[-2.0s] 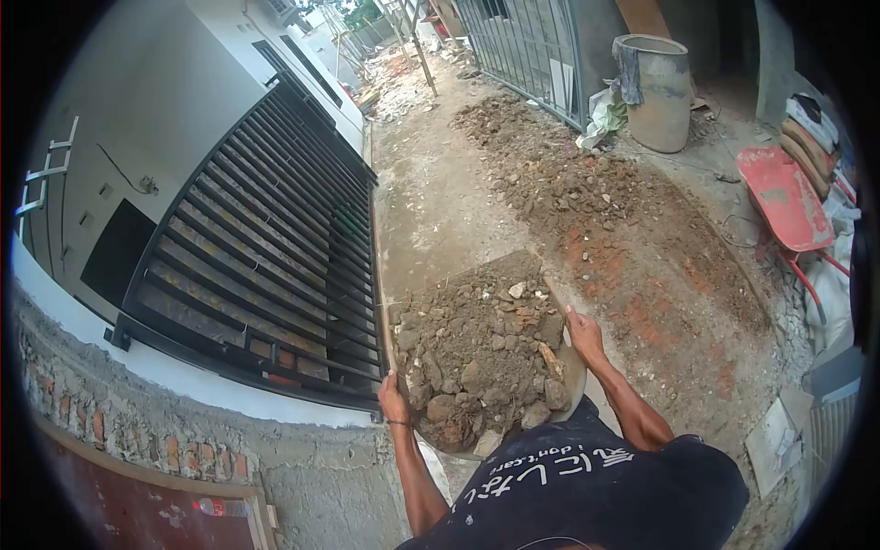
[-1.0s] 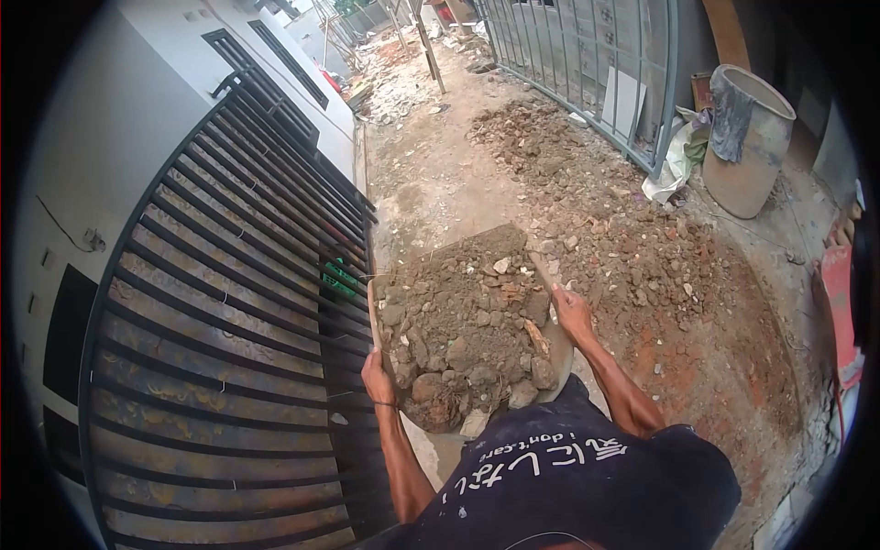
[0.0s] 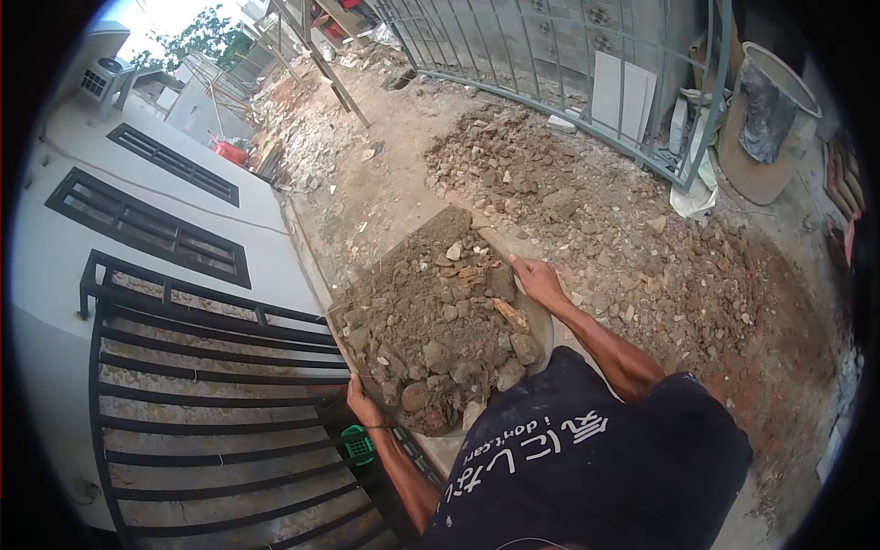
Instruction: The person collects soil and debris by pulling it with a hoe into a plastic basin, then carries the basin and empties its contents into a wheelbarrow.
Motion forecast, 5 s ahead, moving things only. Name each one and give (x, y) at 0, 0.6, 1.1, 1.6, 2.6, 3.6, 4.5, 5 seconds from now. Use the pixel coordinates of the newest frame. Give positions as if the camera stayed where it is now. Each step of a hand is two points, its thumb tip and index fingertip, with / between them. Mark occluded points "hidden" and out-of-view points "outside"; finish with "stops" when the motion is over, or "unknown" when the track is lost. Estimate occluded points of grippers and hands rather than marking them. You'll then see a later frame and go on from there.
beige plastic scoop basin: (440, 323) (338, 198) (364, 127) (387, 104) (454, 133) (397, 232) (429, 263) (475, 300)
left hand: (352, 375)/(367, 372) (283, 232)/(292, 234) (318, 136)/(326, 139) (359, 95)/(365, 97) (452, 102)/(450, 110) (435, 118)/(434, 123) (506, 163)/(507, 168) (513, 175)/(508, 175)
right hand: (514, 257)/(526, 279) (385, 158)/(397, 176) (405, 111)/(408, 126) (415, 104)/(414, 120) (485, 152)/(479, 152) (384, 233)/(384, 236) (405, 258)/(402, 270) (449, 293)/(443, 307)

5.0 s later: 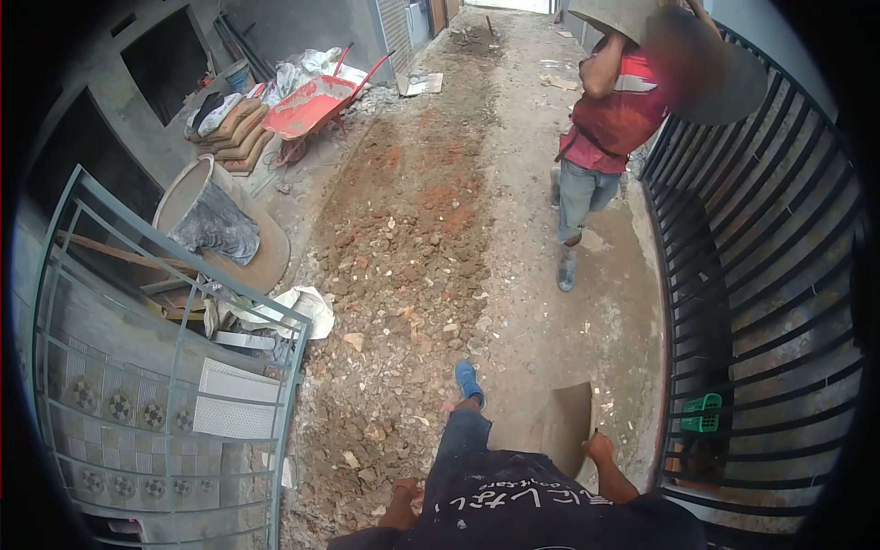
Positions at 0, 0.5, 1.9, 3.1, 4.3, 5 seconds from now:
beige plastic scoop basin: (569, 426) (559, 339) (552, 112) (529, 51) (456, 40) (414, 39)
left hand: (420, 483)/(422, 488) (426, 278)/(427, 282) (480, 83)/(480, 87) (479, 64)/(480, 67) (434, 50)/(435, 52) (432, 64)/(431, 66)
right hand: (584, 447)/(595, 442) (568, 355)/(579, 360) (561, 113)/(568, 118) (538, 50)/(541, 51) (462, 36)/(465, 38) (418, 33)/(419, 33)

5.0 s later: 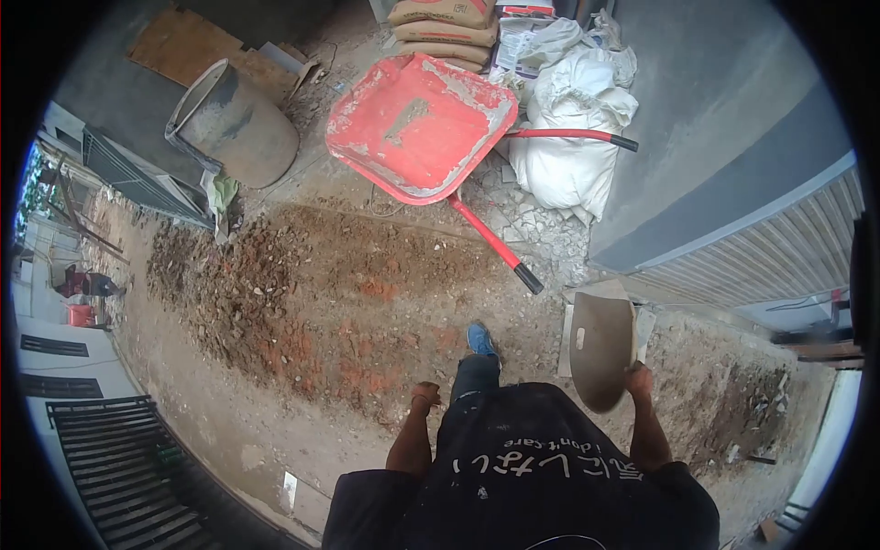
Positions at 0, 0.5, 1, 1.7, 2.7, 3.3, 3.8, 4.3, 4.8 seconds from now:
beige plastic scoop basin: (602, 351) (582, 319) (586, 312) (626, 340) (628, 347) (690, 407) (797, 433) (719, 443) (719, 443)
left hand: (436, 391)/(438, 386) (439, 372)/(442, 371) (492, 406)/(487, 401) (508, 396)/(509, 397) (520, 348)/(516, 346) (530, 323)/(527, 324) (554, 320)/(549, 320) (530, 379)/(521, 378) (489, 316)/(478, 307)
right hand: (626, 367)/(634, 367) (609, 331)/(614, 322) (618, 325)/(624, 319) (643, 356)/(646, 357) (644, 365)/(647, 360) (707, 420)/(708, 424) (800, 435)/(798, 449) (624, 366)/(613, 374) (608, 308)/(604, 289)

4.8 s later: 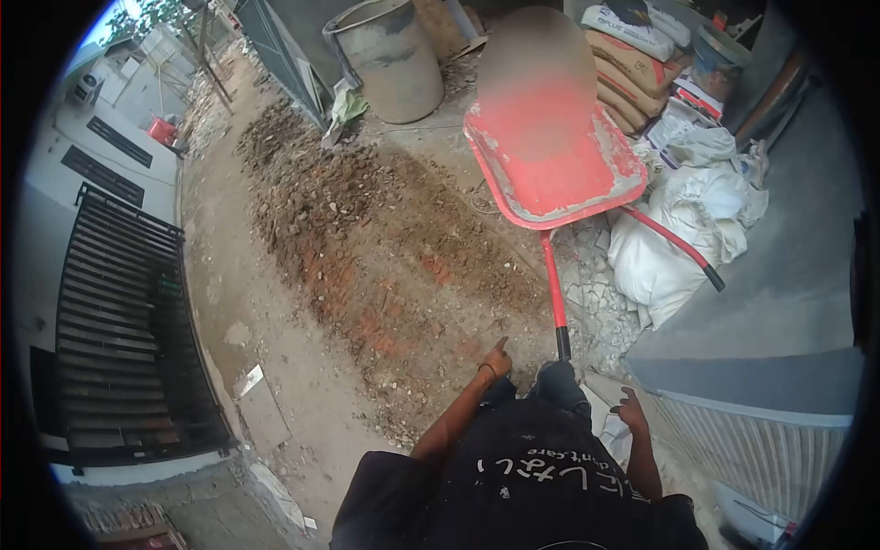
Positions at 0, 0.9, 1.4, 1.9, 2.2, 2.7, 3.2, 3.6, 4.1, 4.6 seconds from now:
red wheelbarrow: (553, 151) (555, 143) (538, 149) (502, 229) (483, 317) (432, 438) (387, 519) outside outside outside
left hand: (511, 354)/(508, 340) (570, 332)/(565, 343) (462, 315)/(457, 320) (384, 390)/(379, 393) (374, 468)/(368, 467) (352, 524)/(350, 523) outside outside outside outside
right hand: (610, 411)/(617, 392) (692, 260)/(694, 259) (648, 281)/(649, 281) (587, 407)/(591, 404) (557, 488)/(561, 483) (512, 549)/(519, 545) outside outside outside outside

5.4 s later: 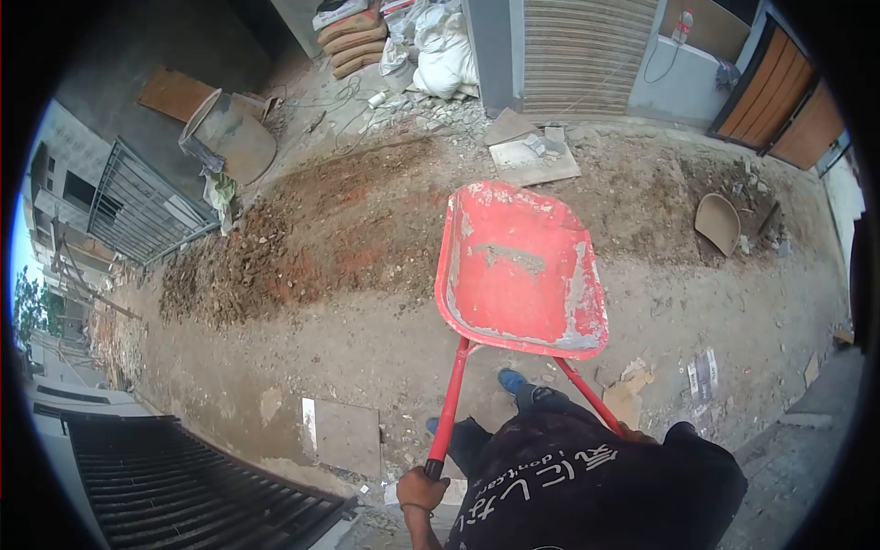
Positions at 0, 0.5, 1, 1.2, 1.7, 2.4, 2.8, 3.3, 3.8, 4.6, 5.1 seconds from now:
red wheelbarrow: (518, 267) (467, 271) (463, 241) (471, 228) (448, 208) (576, 253) (575, 266) (610, 272) (671, 273) (702, 208) (716, 173)
left hand: (448, 481)/(429, 480) (320, 401)/(307, 393) (291, 288)/(287, 279) (297, 243)/(298, 236) (329, 190)/(330, 183) (391, 259)/(388, 253) (408, 321)/(407, 316) (474, 375)/(472, 369) (569, 445)/(565, 443) (704, 394)/(702, 396) (753, 332)/(753, 334)
right hand: (627, 410)/(628, 432) (503, 448)/(494, 469) (418, 399)/(409, 414) (404, 379)/(394, 390) (391, 335)/(385, 345) (505, 395)/(509, 390) (513, 419)/(517, 413) (610, 424)/(608, 417) (721, 386)/(716, 379) (779, 250)/(774, 251) (769, 189)/(766, 192)

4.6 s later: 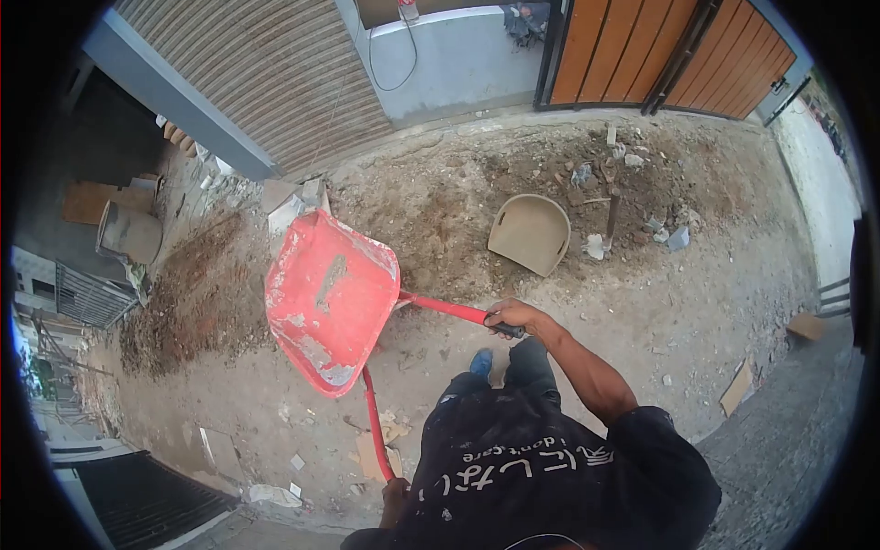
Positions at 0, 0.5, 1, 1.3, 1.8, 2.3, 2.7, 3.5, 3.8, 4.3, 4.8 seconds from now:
red wheelbarrow: (330, 298) (346, 245) (328, 208) (317, 187) (328, 135) (361, 142) (403, 155) (452, 157) stops
left hand: (406, 483)/(403, 485) (462, 428)/(459, 432) (528, 312)/(537, 316) (526, 254)/(533, 259) (499, 150)/(504, 152) (527, 187)/(533, 199) (557, 208)/(558, 220) (585, 111)/(584, 113) (550, 110)/(550, 113) (587, 111)/(585, 115) (579, 124)/(577, 127)
right hand: (487, 324)/(485, 323) (494, 216)/(492, 220) (499, 150)/(500, 150) (451, 108)/(465, 106) (411, 82)/(427, 77) (445, 92)/(455, 90) (475, 105)/(483, 104) (478, 151)/(467, 157) (532, 160)/(523, 168) (579, 156)/(574, 163) (600, 179)/(592, 187)

